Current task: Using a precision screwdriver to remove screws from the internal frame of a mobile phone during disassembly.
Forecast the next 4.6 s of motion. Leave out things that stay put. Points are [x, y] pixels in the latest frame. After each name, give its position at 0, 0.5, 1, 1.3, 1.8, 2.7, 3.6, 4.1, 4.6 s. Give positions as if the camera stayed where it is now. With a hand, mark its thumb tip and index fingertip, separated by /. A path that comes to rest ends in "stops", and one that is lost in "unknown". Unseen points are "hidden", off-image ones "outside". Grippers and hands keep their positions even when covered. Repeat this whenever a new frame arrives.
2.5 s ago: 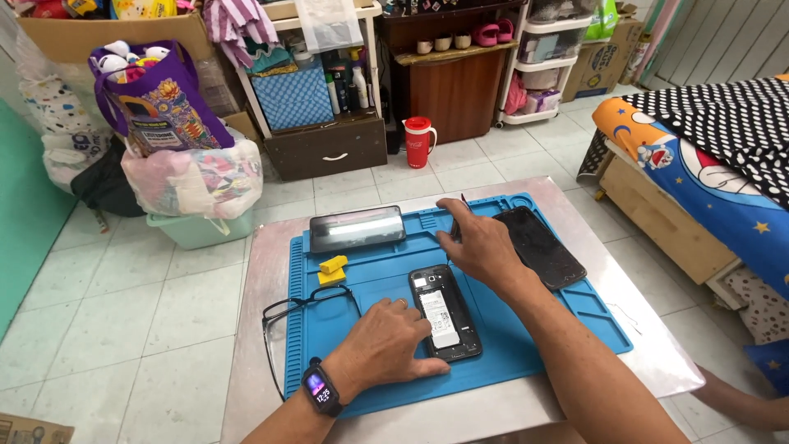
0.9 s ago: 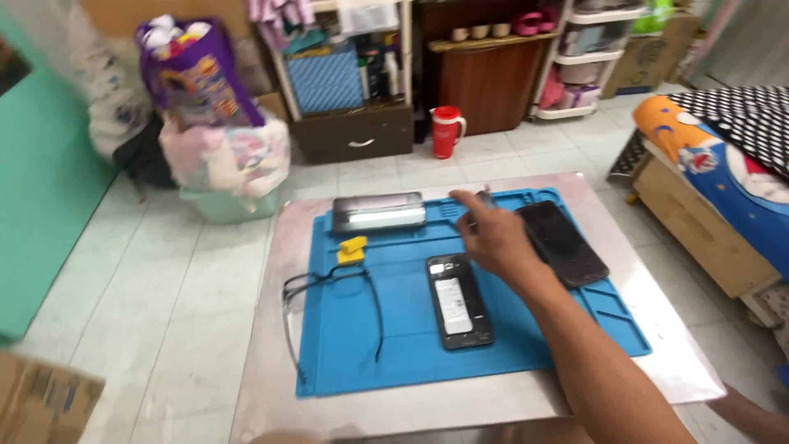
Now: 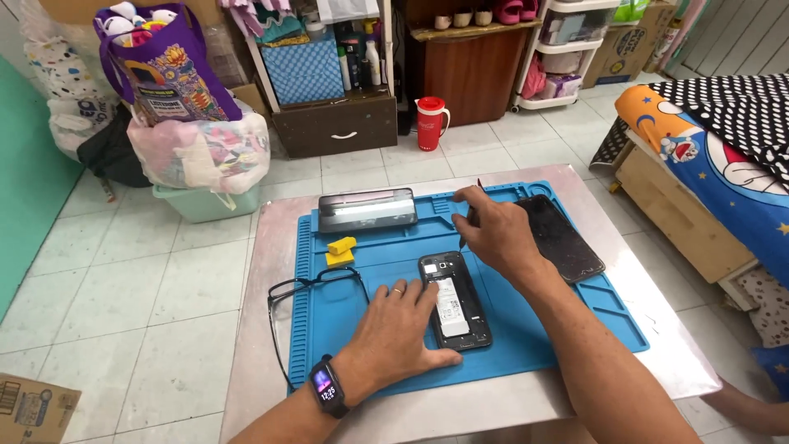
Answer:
precision screwdriver: [471, 221] [468, 222] [469, 224] [459, 233] [439, 246] stops
left hand: [460, 358]/[430, 292] [453, 357]/[445, 281] [450, 366]/[421, 286] [453, 363]/[422, 285] [455, 363]/[424, 288] [453, 362]/[421, 293] stops
right hand: [457, 217]/[457, 199] [460, 220]/[452, 203] [453, 219]/[453, 203] [454, 219]/[446, 213] [430, 238]/[423, 226] [428, 246]/[416, 228] [428, 252]/[410, 222] [427, 249]/[409, 223] [420, 246]/[414, 218]

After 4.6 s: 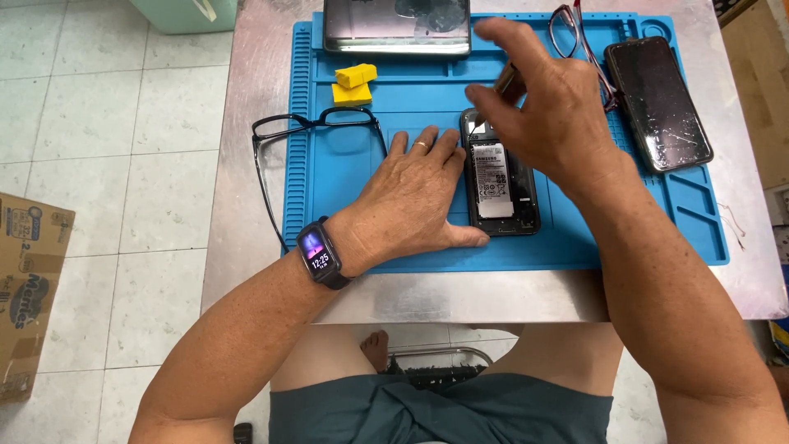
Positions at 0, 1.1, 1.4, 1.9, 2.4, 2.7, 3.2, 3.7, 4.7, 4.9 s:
precision screwdriver: [505, 84] [496, 95] [486, 107] [488, 104] [496, 96] [488, 98] [485, 100] [487, 106] [495, 96] [507, 89]
right hand: [475, 85]/[480, 33] [486, 86]/[469, 37] [480, 92]/[459, 45] [468, 99]/[459, 44] [476, 97]/[463, 50] [477, 96]/[458, 50] [474, 98]/[461, 56] [478, 101]/[458, 56] [476, 87]/[473, 58] [480, 84]/[500, 75]

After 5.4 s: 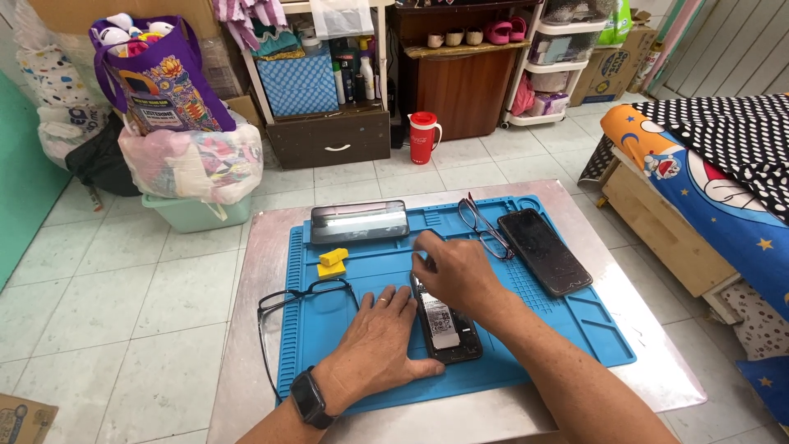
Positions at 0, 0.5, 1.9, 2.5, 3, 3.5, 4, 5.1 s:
right hand: [420, 254]/[423, 255] [408, 259]/[401, 240] [418, 262]/[397, 236] [415, 264]/[397, 238] [415, 267]/[395, 235] [414, 265]/[397, 229] [417, 257]/[401, 235] [422, 264]/[405, 233]

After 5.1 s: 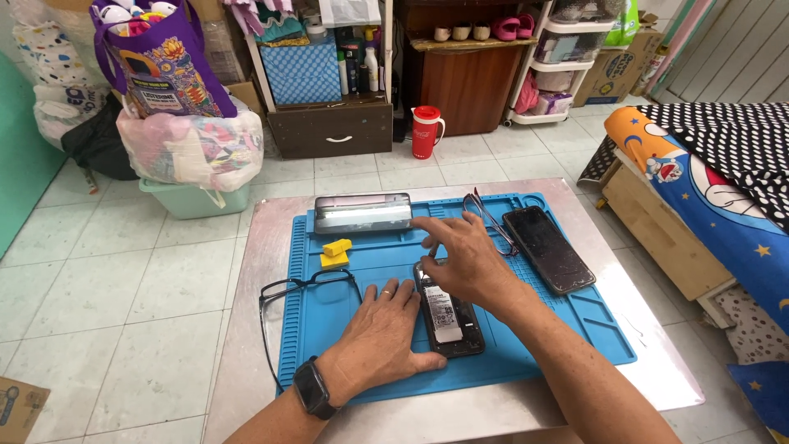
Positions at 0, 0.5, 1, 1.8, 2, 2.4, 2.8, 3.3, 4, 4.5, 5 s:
right hand: [428, 257]/[411, 225] [422, 254]/[404, 230] [417, 250]/[413, 230] [421, 252]/[411, 223] [419, 250]/[410, 223] [427, 234]/[420, 213] [424, 235]/[419, 214] [427, 240]/[413, 219] [421, 244]/[398, 221] [416, 239]/[397, 213] [412, 238]/[404, 204]

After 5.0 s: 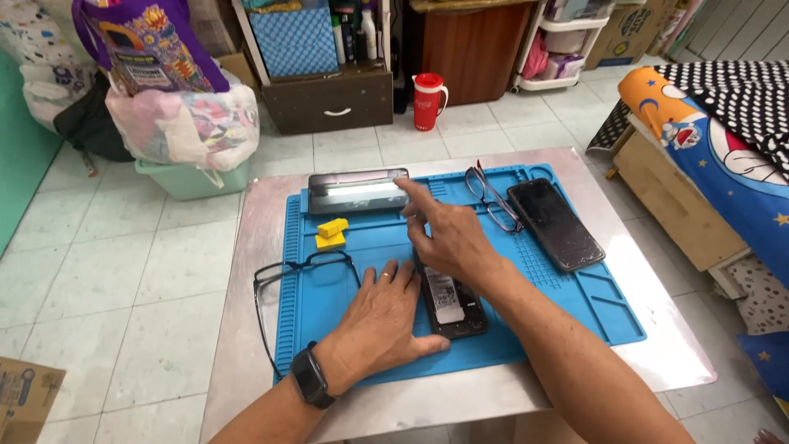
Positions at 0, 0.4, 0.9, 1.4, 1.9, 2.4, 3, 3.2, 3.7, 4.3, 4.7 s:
right hand: [410, 216]/[400, 179] [401, 213]/[404, 180] [417, 214]/[402, 186] [415, 212]/[405, 179] [410, 220]/[390, 188] [405, 229]/[380, 200] [424, 217]/[413, 188] [419, 209]/[414, 196] [409, 210]/[405, 200] [412, 212]/[404, 206] [419, 216]/[402, 197]

